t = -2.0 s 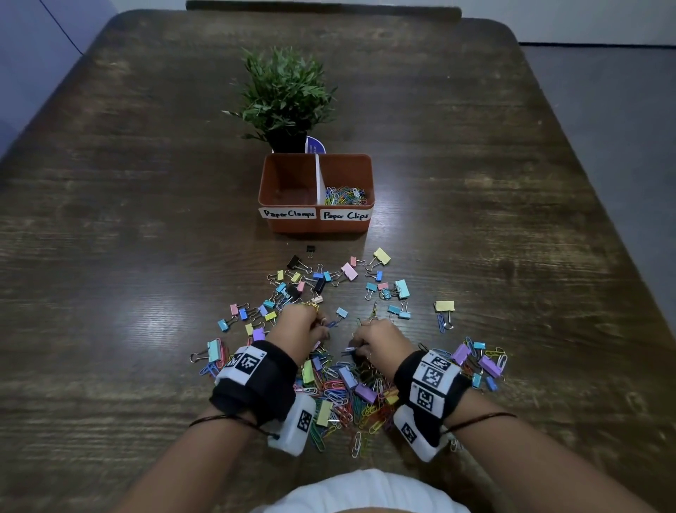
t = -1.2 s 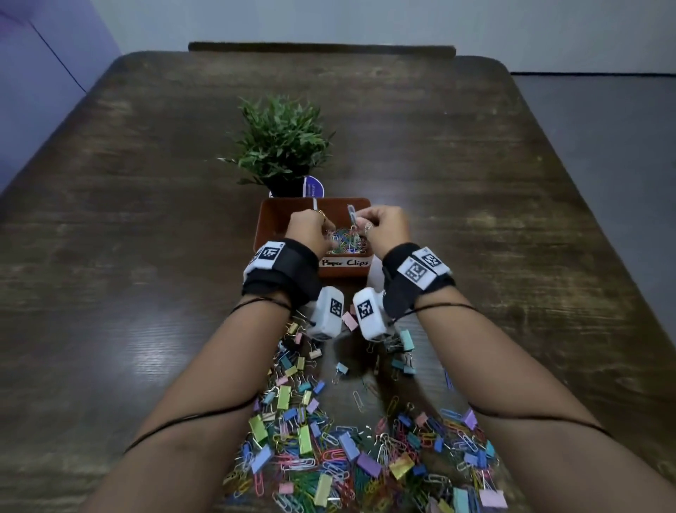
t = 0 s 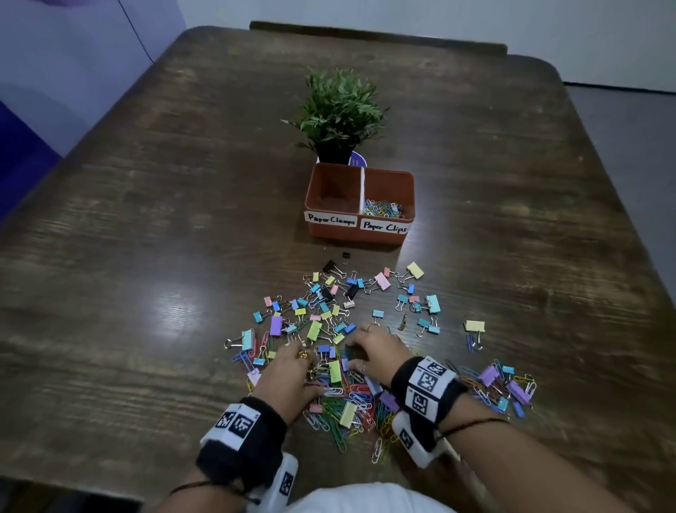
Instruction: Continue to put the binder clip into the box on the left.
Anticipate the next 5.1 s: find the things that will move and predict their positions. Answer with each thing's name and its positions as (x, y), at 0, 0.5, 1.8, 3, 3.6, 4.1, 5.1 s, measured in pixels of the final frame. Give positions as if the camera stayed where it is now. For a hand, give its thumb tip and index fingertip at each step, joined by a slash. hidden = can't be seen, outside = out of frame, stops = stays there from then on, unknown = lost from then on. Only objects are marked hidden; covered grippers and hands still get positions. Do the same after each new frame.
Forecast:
bunch of blue and yellow paper clips: hidden hidden hidden (405, 345) (408, 306) (402, 192) hidden
left hand: (331, 385)/(320, 362) (320, 368)/(316, 365) (325, 394)/(325, 394) (377, 383)/(373, 374) (349, 333)/(351, 327) (374, 205)/(374, 204) (358, 413)/(357, 373)
right hand: (348, 363)/(345, 344) (357, 366)/(361, 367) (336, 397)/(342, 363) (404, 356)/(404, 344) (405, 314)/(404, 313) (400, 198)/(403, 191) (369, 404)/(368, 385)

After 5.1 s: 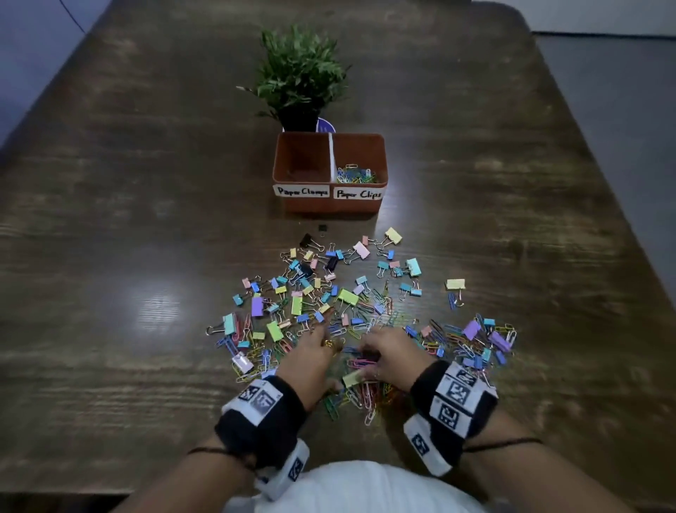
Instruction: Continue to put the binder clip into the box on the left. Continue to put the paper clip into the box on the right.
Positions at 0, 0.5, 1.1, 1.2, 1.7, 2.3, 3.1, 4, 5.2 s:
bunch of pink and blue paper clips: hidden hidden hidden hidden (370, 336) (370, 327) (401, 235) hidden hidden
left hand: (348, 381)/(344, 343) (329, 364)/(326, 344) (328, 360)/(323, 345) (324, 349)/(327, 333) (316, 354)/(317, 349) (327, 301)/(327, 296) (358, 168)/(357, 150) (273, 330)/(269, 318) (260, 334)/(265, 331)
right hand: (359, 371)/(356, 353) (374, 351)/(369, 345) (375, 347)/(367, 334) (375, 348)/(365, 333) (377, 334)/(367, 331) (368, 337)/(360, 316) (398, 237)/(393, 235) (330, 328)/(317, 325) (285, 357)/(283, 329)

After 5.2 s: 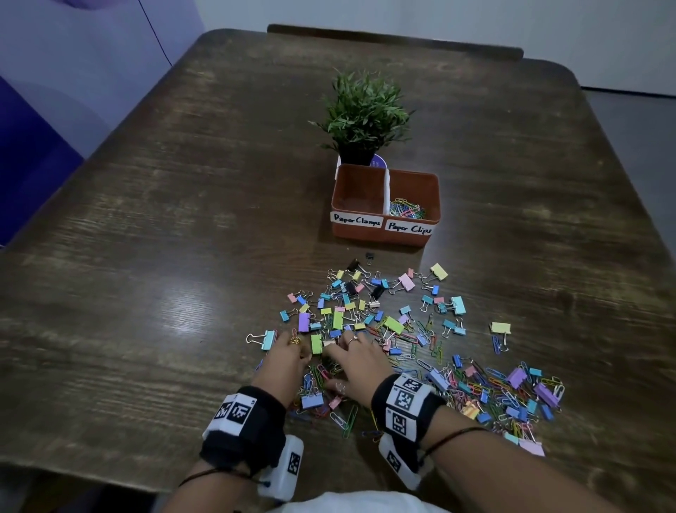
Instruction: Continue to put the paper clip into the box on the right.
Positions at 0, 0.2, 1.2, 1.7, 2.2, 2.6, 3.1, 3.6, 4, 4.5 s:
bunch of green paper clips: hidden hidden hidden hidden hidden (359, 358) (381, 252) (413, 185) hidden hidden
bunch of pink and white paper clips: hidden hidden hidden hidden hidden (396, 349) (422, 202) hidden hidden hidden
left hand: (305, 353)/(308, 350) (298, 372)/(310, 360) (363, 382)/(361, 371) (378, 385)/(361, 359) (350, 377)/(354, 369) (355, 352)/(360, 343) (380, 258)/(379, 247) (414, 186)/(402, 183) (414, 258)/(408, 261) (424, 397)/(403, 360)
right hand: (326, 379)/(326, 350) (347, 359)/(334, 348) (397, 367)/(384, 356) (398, 358)/(387, 349) (384, 358)/(376, 347) (404, 347)/(393, 342) (429, 201)/(423, 199) (426, 218)/(426, 204) (448, 311)/(438, 305) (442, 406)/(447, 373)

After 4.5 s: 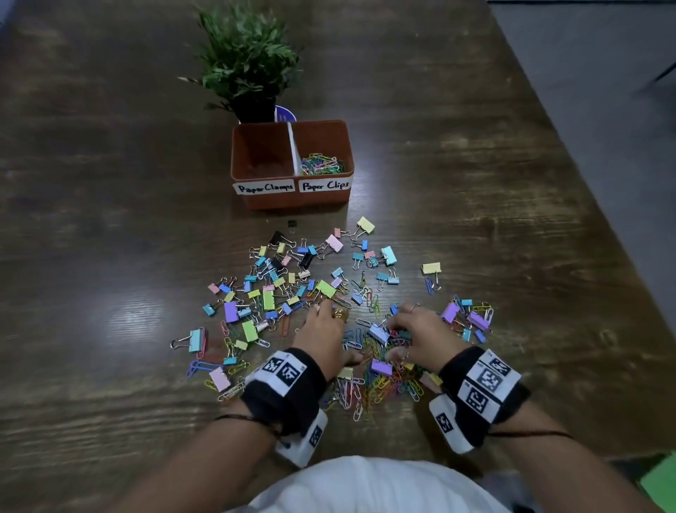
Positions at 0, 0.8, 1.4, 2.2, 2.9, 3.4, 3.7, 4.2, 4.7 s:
small bunch of pale paper clips: hidden hidden hidden (405, 326) (395, 314) (383, 297) (386, 287) (333, 134) hidden
small bunch of mixed paper clips: hidden hidden hidden hidden (336, 309) (357, 308) (340, 303) (316, 142) hidden
left hand: (365, 355)/(343, 323) (334, 329)/(340, 328) (339, 319)/(337, 315) (329, 310)/(341, 301) (331, 303)/(327, 312) (357, 306)/(357, 317) (345, 292)/(346, 300) (314, 139)/(310, 142) (320, 247)/(331, 239)
right hand: (384, 359)/(386, 325) (409, 327)/(395, 323) (406, 337)/(399, 337) (421, 330)/(408, 325) (401, 324)/(396, 311) (389, 297)/(383, 287) (387, 287)/(382, 282) (336, 136)/(333, 129) (355, 266)/(347, 261)

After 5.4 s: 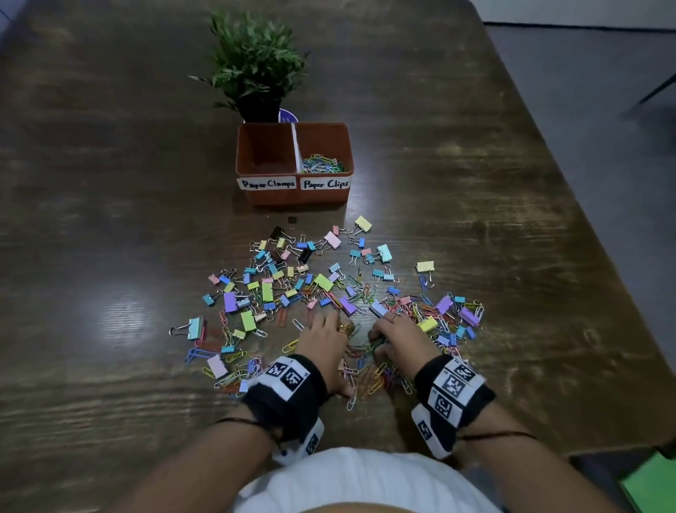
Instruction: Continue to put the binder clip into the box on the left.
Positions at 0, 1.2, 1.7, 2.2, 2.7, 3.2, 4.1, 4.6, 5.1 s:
bunch of blue and green paper clips: hidden (374, 338) (381, 318) (341, 153) hidden hidden hidden hidden hidden
left hand: (357, 391)/(341, 334) (345, 351)/(350, 339) (333, 331)/(339, 329) (301, 298)/(303, 299) (296, 227)/(297, 223) (317, 158)/(327, 128) (381, 338)/(399, 308) (354, 347)/(378, 310) (352, 387)/(339, 355)
right hand: (376, 352)/(370, 335) (384, 343)/(378, 332) (391, 329)/(376, 310) (335, 153)/(335, 152) (378, 202)/(387, 203) (387, 225)/(394, 221) (445, 341)/(421, 317) (442, 336)/(429, 321) (415, 338)/(409, 345)

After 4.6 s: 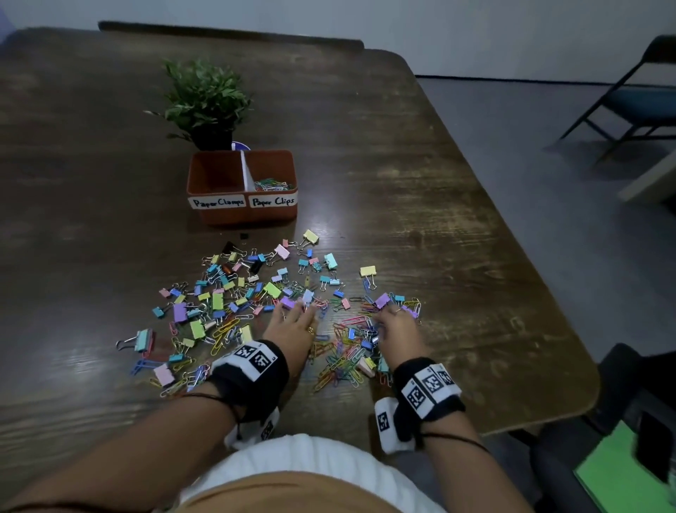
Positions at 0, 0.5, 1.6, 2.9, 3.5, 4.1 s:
bunch of orange and red paper clips: hidden hidden (310, 349) (281, 317) (258, 187) (264, 180)
left hand: (301, 347)/(322, 310) (297, 383)/(286, 356) (315, 358)/(302, 332) (277, 317)/(274, 319) (260, 193)/(261, 183) (251, 178)/(263, 164)
right hand: (383, 331)/(372, 319) (358, 335)/(353, 341) (343, 351)/(338, 341) (343, 325)/(341, 325) (292, 184)/(288, 185) (290, 202)/(289, 177)

